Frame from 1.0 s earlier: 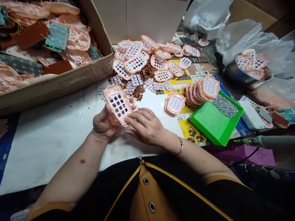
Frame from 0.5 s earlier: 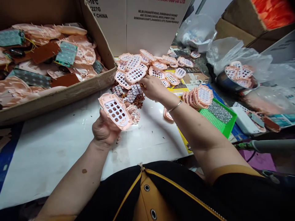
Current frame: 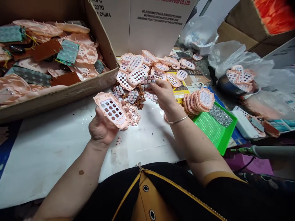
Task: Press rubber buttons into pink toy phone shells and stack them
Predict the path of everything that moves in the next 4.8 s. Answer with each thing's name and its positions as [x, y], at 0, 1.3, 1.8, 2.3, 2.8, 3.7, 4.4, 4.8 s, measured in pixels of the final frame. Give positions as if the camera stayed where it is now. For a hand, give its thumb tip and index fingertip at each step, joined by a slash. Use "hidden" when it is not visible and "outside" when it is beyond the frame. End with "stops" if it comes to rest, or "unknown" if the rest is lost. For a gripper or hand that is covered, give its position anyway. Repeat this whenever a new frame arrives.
pink toy phone shell: [112, 110] [128, 115] [176, 112] [174, 113] [170, 116] stops
pink toy phone shell: [137, 76] [137, 76] [137, 76] [139, 71] [145, 83] [112, 116] [117, 115] [114, 118]
white rubber keypad: [147, 82] [128, 115] [176, 111] hidden hidden [174, 113] stops
left hand: [98, 107]/[113, 98] [115, 109]/[129, 103] [116, 107]/[128, 105] [115, 107]/[126, 105] [117, 108]/[124, 104] [82, 99]/[115, 99] [97, 103]/[124, 104] [91, 104]/[121, 105]
right hand: [149, 83]/[145, 85] [137, 128]/[128, 120] [169, 117]/[175, 118] [132, 81]/[128, 70] [152, 81]/[145, 72] [140, 120]/[139, 122] [127, 122]/[123, 125] [123, 128]/[119, 128]

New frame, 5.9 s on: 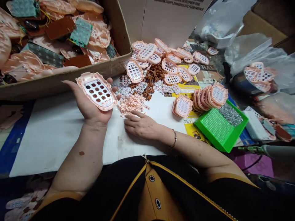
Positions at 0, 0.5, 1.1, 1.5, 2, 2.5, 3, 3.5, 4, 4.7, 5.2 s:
pink toy phone shell: [97, 91] [105, 93] [115, 97] [126, 99] [124, 101] [173, 92] [187, 103] stops
pink toy phone shell: [134, 71] [134, 71] [134, 71] [134, 71] [134, 71] [134, 71] [134, 71] [135, 70] [147, 106] [124, 102] [127, 102]
white rubber keypad: hidden hidden [151, 86] [130, 99] [124, 101] [171, 92] [180, 97] [188, 101] stops
left hand: [59, 81]/[96, 71] [73, 76]/[108, 79] [88, 80]/[117, 84] [99, 82]/[132, 86] [101, 86]/[129, 86] [111, 83]/[138, 91] [105, 83]/[130, 89] [98, 82]/[123, 88] [153, 121]/[145, 95] [104, 86]/[131, 86] [106, 87]/[130, 88]
right hand: [127, 132]/[127, 130] [141, 89]/[139, 90] [155, 91]/[144, 88] [132, 98]/[135, 94] [125, 111]/[126, 105] [168, 111]/[162, 106] [182, 102]/[181, 102] [139, 79]/[138, 84] [158, 106]/[157, 107] [149, 104]/[146, 104] [131, 120]/[128, 117]

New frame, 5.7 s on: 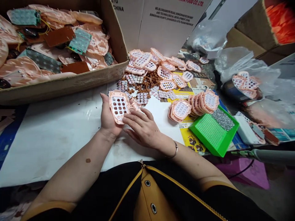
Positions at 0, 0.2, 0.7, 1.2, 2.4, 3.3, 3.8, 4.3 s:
white rubber keypad: [135, 79] [135, 79] [132, 78] [136, 78] [124, 107] [137, 101] [125, 107] [123, 106]
left hand: [100, 95]/[125, 97] [101, 95]/[126, 95] [95, 94]/[121, 93] [95, 93]/[120, 93] [105, 90]/[125, 91] [107, 94]/[130, 96] [109, 93]/[128, 96] [108, 91]/[129, 94]
right hand: [126, 129]/[123, 120] [123, 135]/[119, 123] [138, 82]/[133, 79] [142, 79]/[137, 78] [122, 123]/[122, 106] [145, 96]/[140, 100] [128, 117]/[124, 111] [124, 121]/[122, 112]

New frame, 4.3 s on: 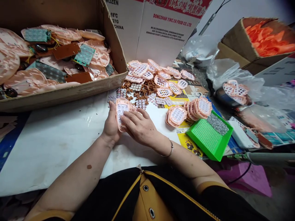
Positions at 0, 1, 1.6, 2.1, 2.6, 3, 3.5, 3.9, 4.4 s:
pink toy phone shell: [124, 114] [187, 114] [186, 108] [183, 110] [182, 106] stops
pink toy phone shell: hidden hidden [135, 78] [135, 78] [135, 78] [136, 76] [140, 82] [145, 90] [128, 110]
white rubber keypad: [123, 113] hidden [185, 107] [183, 107] hidden hidden hidden [182, 107] [182, 107]
left hand: [109, 99]/[128, 101] [105, 98]/[128, 102] [105, 98]/[127, 102] [102, 98]/[124, 101] [92, 97]/[113, 99] [99, 99]/[116, 101] [101, 99]/[118, 102] [104, 99]/[119, 102] [135, 115]/[128, 100]
right hand: [123, 126]/[122, 118] [174, 118]/[174, 116] [174, 122]/[171, 114] [171, 120]/[172, 109] [147, 89]/[139, 86] [135, 79]/[134, 79] unknown

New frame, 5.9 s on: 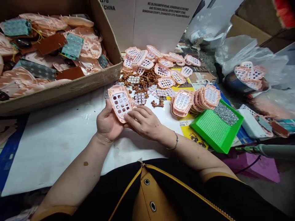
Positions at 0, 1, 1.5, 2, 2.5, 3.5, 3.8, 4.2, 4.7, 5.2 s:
pink toy phone shell: [122, 103] [114, 103] [122, 108] [131, 110] [129, 110] [125, 109] [125, 108] [186, 92] [185, 99] [185, 99]
pink toy phone shell: [166, 83] [166, 83] [166, 83] [166, 83] [166, 83] [166, 83] [166, 83] [166, 83] [166, 83] [161, 78]
white rubber keypad: hidden hidden [142, 96] [137, 108] [129, 109] [124, 109] [124, 108] [185, 91] [185, 99] [185, 99]
left hand: [107, 96]/[123, 93] [97, 95]/[115, 87] [110, 101]/[123, 92] [132, 114]/[130, 98] [125, 113]/[132, 98] [115, 108]/[128, 98] [115, 104]/[130, 94] [114, 101]/[131, 96] [111, 100]/[128, 96] [106, 96]/[122, 95]
right hand: [127, 125]/[124, 119] [161, 90]/[160, 91] [147, 92]/[144, 92] [138, 107]/[135, 104] [135, 122]/[126, 112] [128, 137]/[123, 116] [133, 124]/[122, 116] [183, 102]/[177, 96] [179, 79]/[179, 80] [166, 83]/[166, 83]

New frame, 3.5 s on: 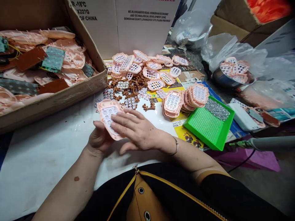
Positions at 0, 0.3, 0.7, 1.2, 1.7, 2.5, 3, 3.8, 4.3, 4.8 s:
pink toy phone shell: [111, 118] [111, 117] [174, 94] [174, 100] stops
pink toy phone shell: [156, 85] [156, 85] [156, 85] [156, 85] [150, 81] [113, 114] [100, 116] [98, 116] [111, 119] [115, 122]
white rubber keypad: [111, 118] [110, 117] [173, 92] [174, 100] stops
white rubber keypad: hidden hidden hidden hidden hidden hidden hidden [144, 85] [118, 114] [115, 120]
left hand: [97, 119]/[115, 105] [95, 116]/[116, 102] [94, 113]/[117, 104] [92, 112]/[114, 104] [88, 108]/[108, 103] [115, 115]/[113, 100] [89, 108]/[102, 104] [83, 110]/[101, 104] [99, 112]/[109, 107] [104, 114]/[114, 110]
right hand: [117, 146]/[111, 125] [121, 133]/[110, 126] [172, 104]/[166, 98] [165, 82]/[166, 82] [155, 86]/[155, 86] [110, 119]/[118, 117] [142, 89]/[140, 89] [145, 79]/[146, 80] [128, 117]/[122, 114] [124, 134]/[115, 125]

